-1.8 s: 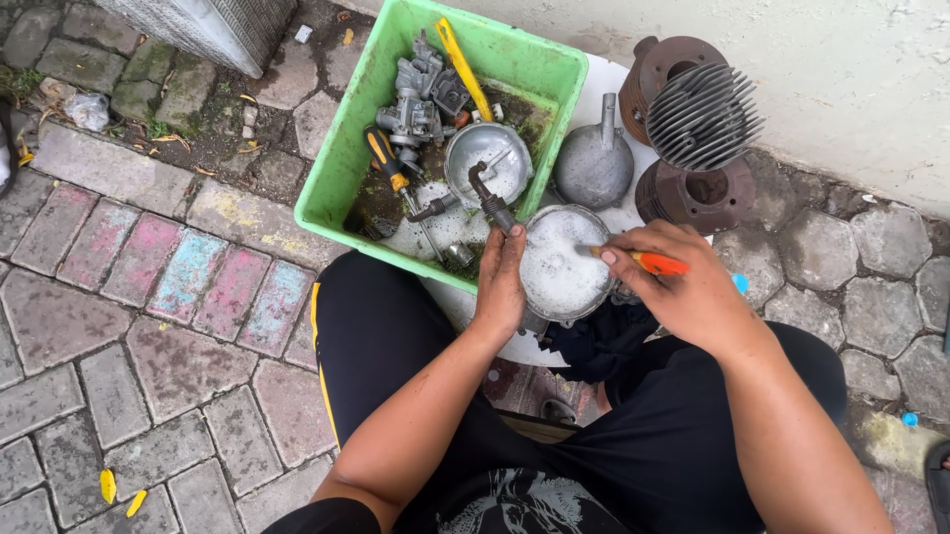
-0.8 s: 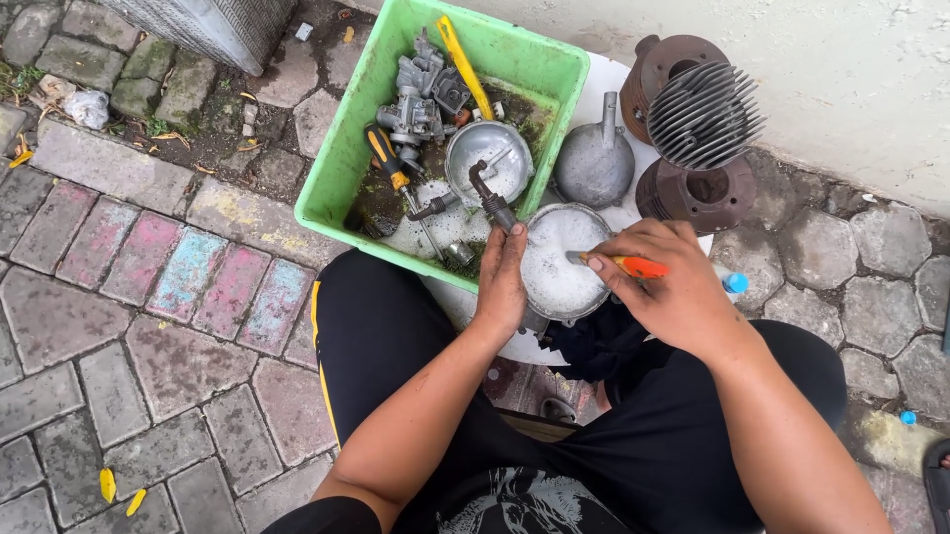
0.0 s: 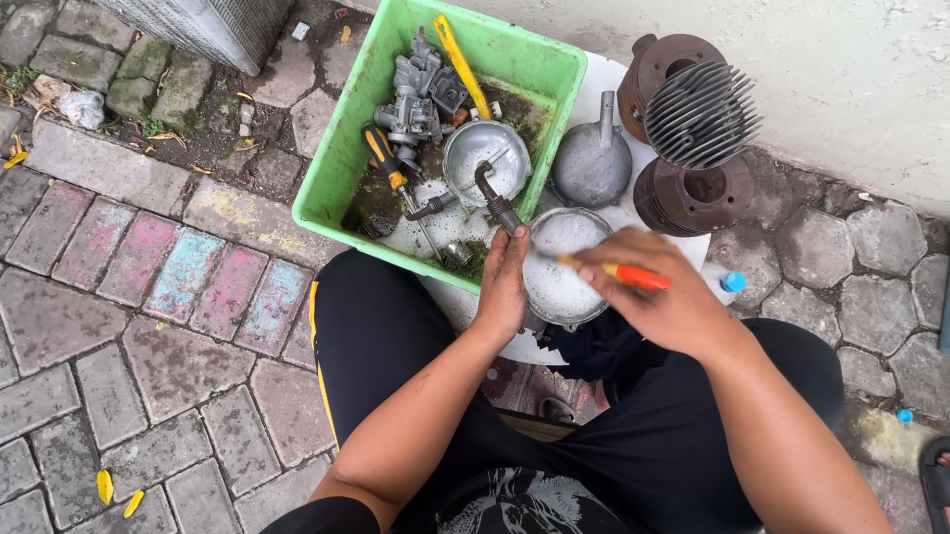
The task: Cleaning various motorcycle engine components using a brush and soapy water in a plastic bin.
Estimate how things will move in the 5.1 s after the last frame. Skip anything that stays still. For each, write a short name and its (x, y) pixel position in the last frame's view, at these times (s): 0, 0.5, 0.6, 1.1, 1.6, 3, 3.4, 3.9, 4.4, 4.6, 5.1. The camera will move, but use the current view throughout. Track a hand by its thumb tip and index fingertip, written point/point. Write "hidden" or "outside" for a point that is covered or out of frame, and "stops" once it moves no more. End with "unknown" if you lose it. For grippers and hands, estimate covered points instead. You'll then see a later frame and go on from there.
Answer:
orange-handled paintbrush: (601, 270) (593, 282) (602, 267) (599, 261) (607, 264) (602, 283) (600, 283) (633, 253) (639, 295) (636, 329) (663, 337)
left hand: (522, 226)/(533, 236) (519, 229)/(533, 237) (518, 229)/(532, 239) (519, 228)/(533, 242) (520, 227)/(534, 235) (522, 231)/(536, 229) (520, 231)/(533, 238) (534, 226)/(536, 215) (505, 244)/(476, 217) (504, 269)/(481, 223) (504, 258)/(489, 233)
right hand: (579, 275)/(567, 264) (569, 283)/(564, 285) (580, 265)/(571, 252) (581, 262)/(574, 247) (581, 264)/(573, 256) (576, 291)/(570, 284) (574, 283)/(564, 288) (606, 251)/(599, 239) (615, 301)/(611, 275) (611, 330)/(607, 310) (642, 330)/(642, 313)

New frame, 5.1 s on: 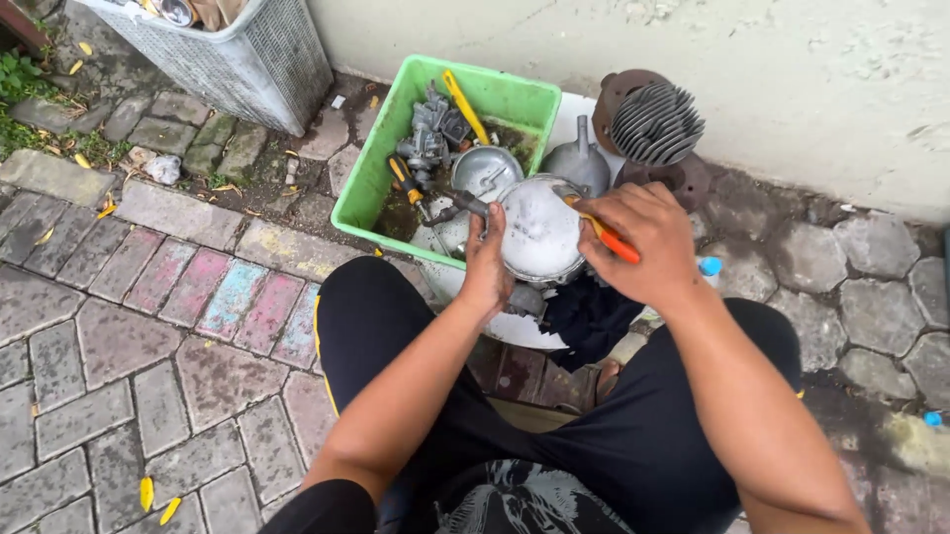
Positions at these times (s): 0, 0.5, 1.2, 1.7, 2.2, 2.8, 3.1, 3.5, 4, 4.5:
round aluminum engine cover with lever: (540, 230) (559, 126) (539, 81) (549, 75) (567, 99) (553, 91) (548, 87) (541, 73) (526, 73) (527, 78)
orange-handled paintbrush: (600, 230) (642, 139) (573, 108) (581, 92) (588, 106) (576, 108) (584, 104) (570, 114) (600, 102) (566, 137)
left hand: (492, 211)/(484, 206) (524, 52)/(527, 86) (495, 26)/(514, 50) (499, 27)/(521, 45) (510, 38)/(516, 62) (511, 41)/(530, 63) (507, 33)/(524, 56) (500, 26)/(521, 51) (480, 34)/(499, 46) (482, 36)/(499, 50)
right hand: (585, 228)/(582, 213) (627, 118)/(618, 122) (565, 122)/(554, 105) (574, 99)/(562, 76) (572, 104)/(569, 89) (566, 111)/(552, 98) (579, 107)/(564, 97) (564, 126)/(547, 106) (582, 97)/(575, 94) (552, 139)/(548, 132)

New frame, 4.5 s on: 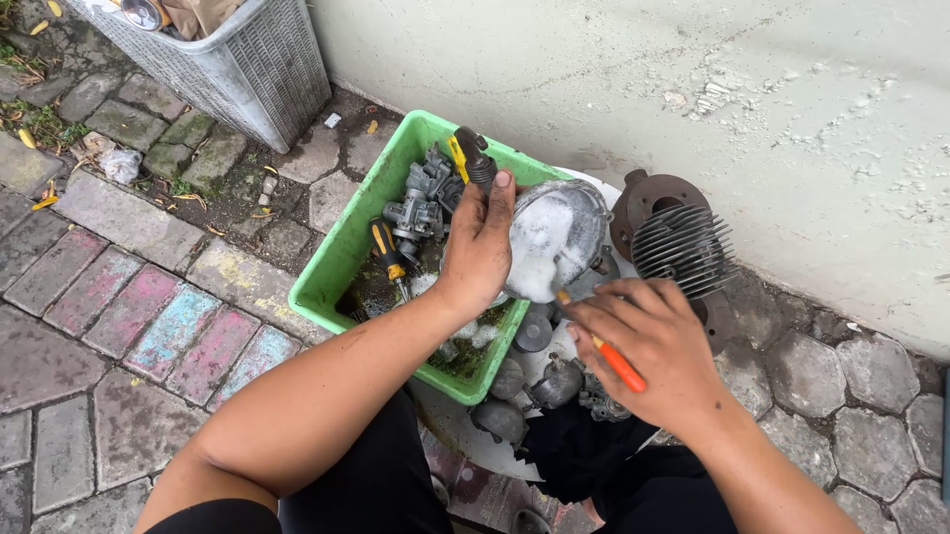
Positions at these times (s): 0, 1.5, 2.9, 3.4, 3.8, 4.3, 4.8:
round aluminum engine cover with lever: (552, 239) (569, 265) stops
orange-handled paintbrush: (592, 334) (625, 304) (636, 302) (637, 300) (644, 307) (629, 295) (629, 300)
left hand: (502, 180)/(521, 191) (522, 193)/(541, 213) stops
right hand: (573, 332)/(568, 317) (608, 305)/(595, 273) (629, 305)/(614, 278) (623, 303)/(612, 273) (627, 303)/(614, 287) (620, 301)/(611, 272) (615, 302)/(609, 277)

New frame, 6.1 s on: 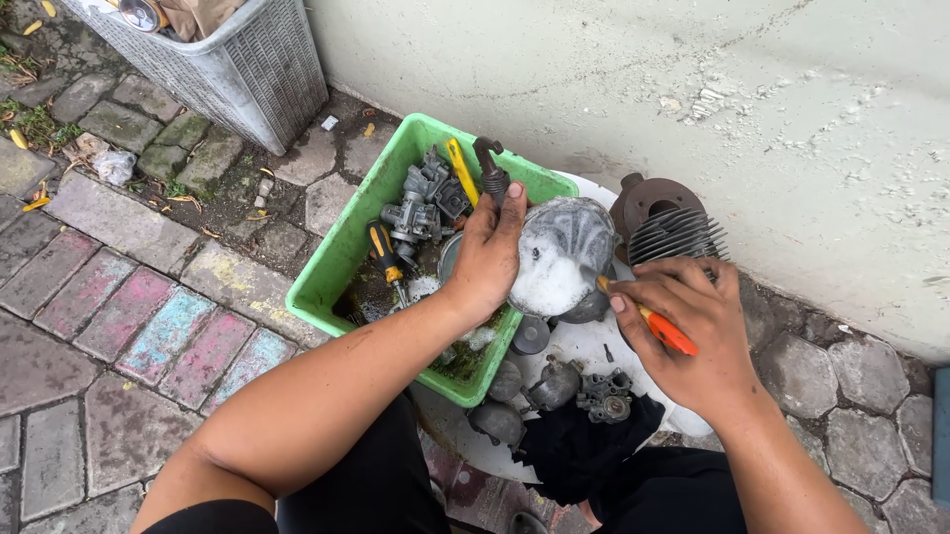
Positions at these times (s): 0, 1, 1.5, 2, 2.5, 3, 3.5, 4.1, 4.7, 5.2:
round aluminum engine cover with lever: (560, 255) (569, 266) (571, 269) (569, 268) (562, 253) (552, 239) (535, 211) (523, 211) (441, 267) (438, 271)
orange-handled paintbrush: (641, 310) (605, 324) (605, 318) (644, 316) (625, 286) (623, 295) (628, 259) (599, 269) (498, 326) (523, 319)
left hand: (512, 184)/(531, 200) (524, 199)/(542, 218) (527, 203)/(543, 215) (531, 201)/(545, 218) (516, 193)/(534, 206) (501, 182)/(523, 190) (479, 160)/(503, 162) (474, 163)/(490, 162) (393, 213)/(411, 203) (380, 215)/(405, 215)
right hand: (616, 297)/(613, 294) (586, 325)/(577, 307) (590, 318)/(578, 296) (634, 299)/(613, 299) (613, 292)/(605, 269) (609, 296)/(596, 283) (611, 247)/(608, 235) (594, 253)/(579, 254) (475, 325)/(468, 310) (507, 321)/(500, 307)

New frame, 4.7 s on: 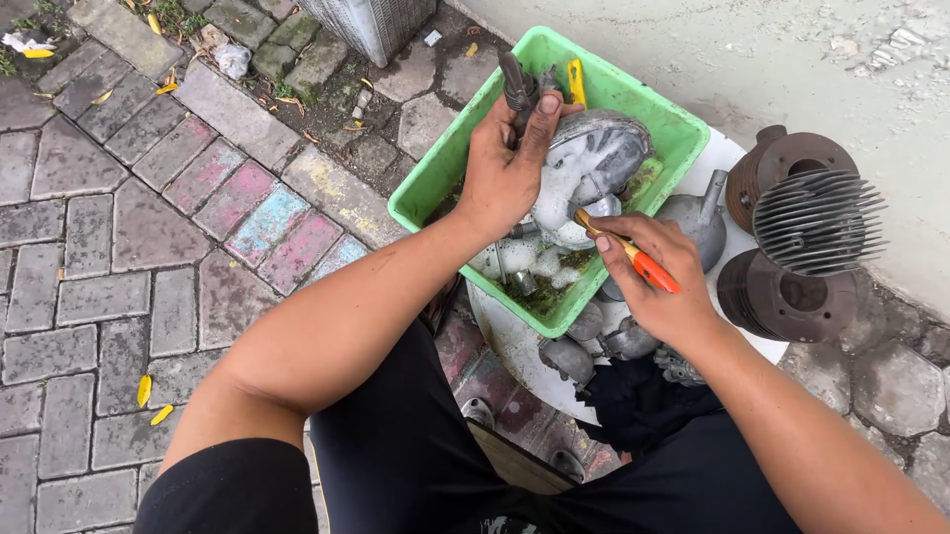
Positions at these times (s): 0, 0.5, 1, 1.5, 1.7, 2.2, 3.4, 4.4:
round aluminum engine cover with lever: (583, 172) (583, 174) (604, 183) (606, 176) (598, 177) (591, 162) (601, 164) (622, 179)
orange-handled paintbrush: (623, 248) (657, 243) (667, 239) (630, 258) (664, 249) (617, 259) (620, 248) (653, 240)
left hand: (552, 102)/(563, 100) (542, 100)/(556, 111) (572, 117)/(586, 125) (573, 103)/(581, 117) (574, 107)/(581, 114) (553, 89)/(568, 95) (576, 102)/(582, 102) (598, 116)/(612, 118)
right hand: (601, 242)/(593, 227) (639, 242)/(631, 228) (647, 228)/(650, 220) (609, 258)/(603, 246) (640, 237)/(639, 236) (599, 258)/(592, 242) (604, 251)/(596, 236) (629, 232)/(623, 221)

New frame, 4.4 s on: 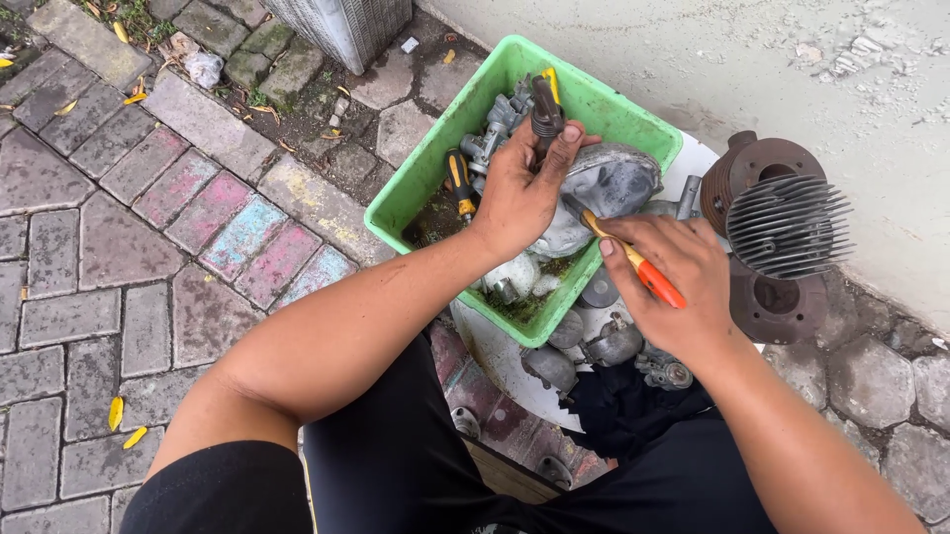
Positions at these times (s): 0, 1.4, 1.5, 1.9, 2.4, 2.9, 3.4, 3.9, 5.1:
round aluminum engine cover with lever: (595, 193) (680, 233) (679, 229) (677, 233) (695, 219) (668, 145) (631, 154) (668, 167) (643, 163)
orange-handled paintbrush: (628, 254) (684, 306) (750, 263) (707, 285) (736, 259) (764, 267) (712, 240) (662, 236) (675, 222)
left hand: (570, 130)/(584, 131) (650, 145)/(653, 183) (671, 151)/(671, 192) (647, 151)/(646, 184) (680, 145)/(678, 187) (652, 115)/(642, 116) (610, 89)/(611, 112) (635, 107)/(627, 127) (594, 89)/(602, 93)
right hand: (604, 247)/(598, 235) (657, 293)/(648, 296) (735, 249)/(732, 243) (685, 280)/(676, 276) (723, 251)/(723, 242) (746, 264)/(749, 253) (695, 247)/(694, 233) (652, 232)/(648, 228) (664, 227)/(650, 205)

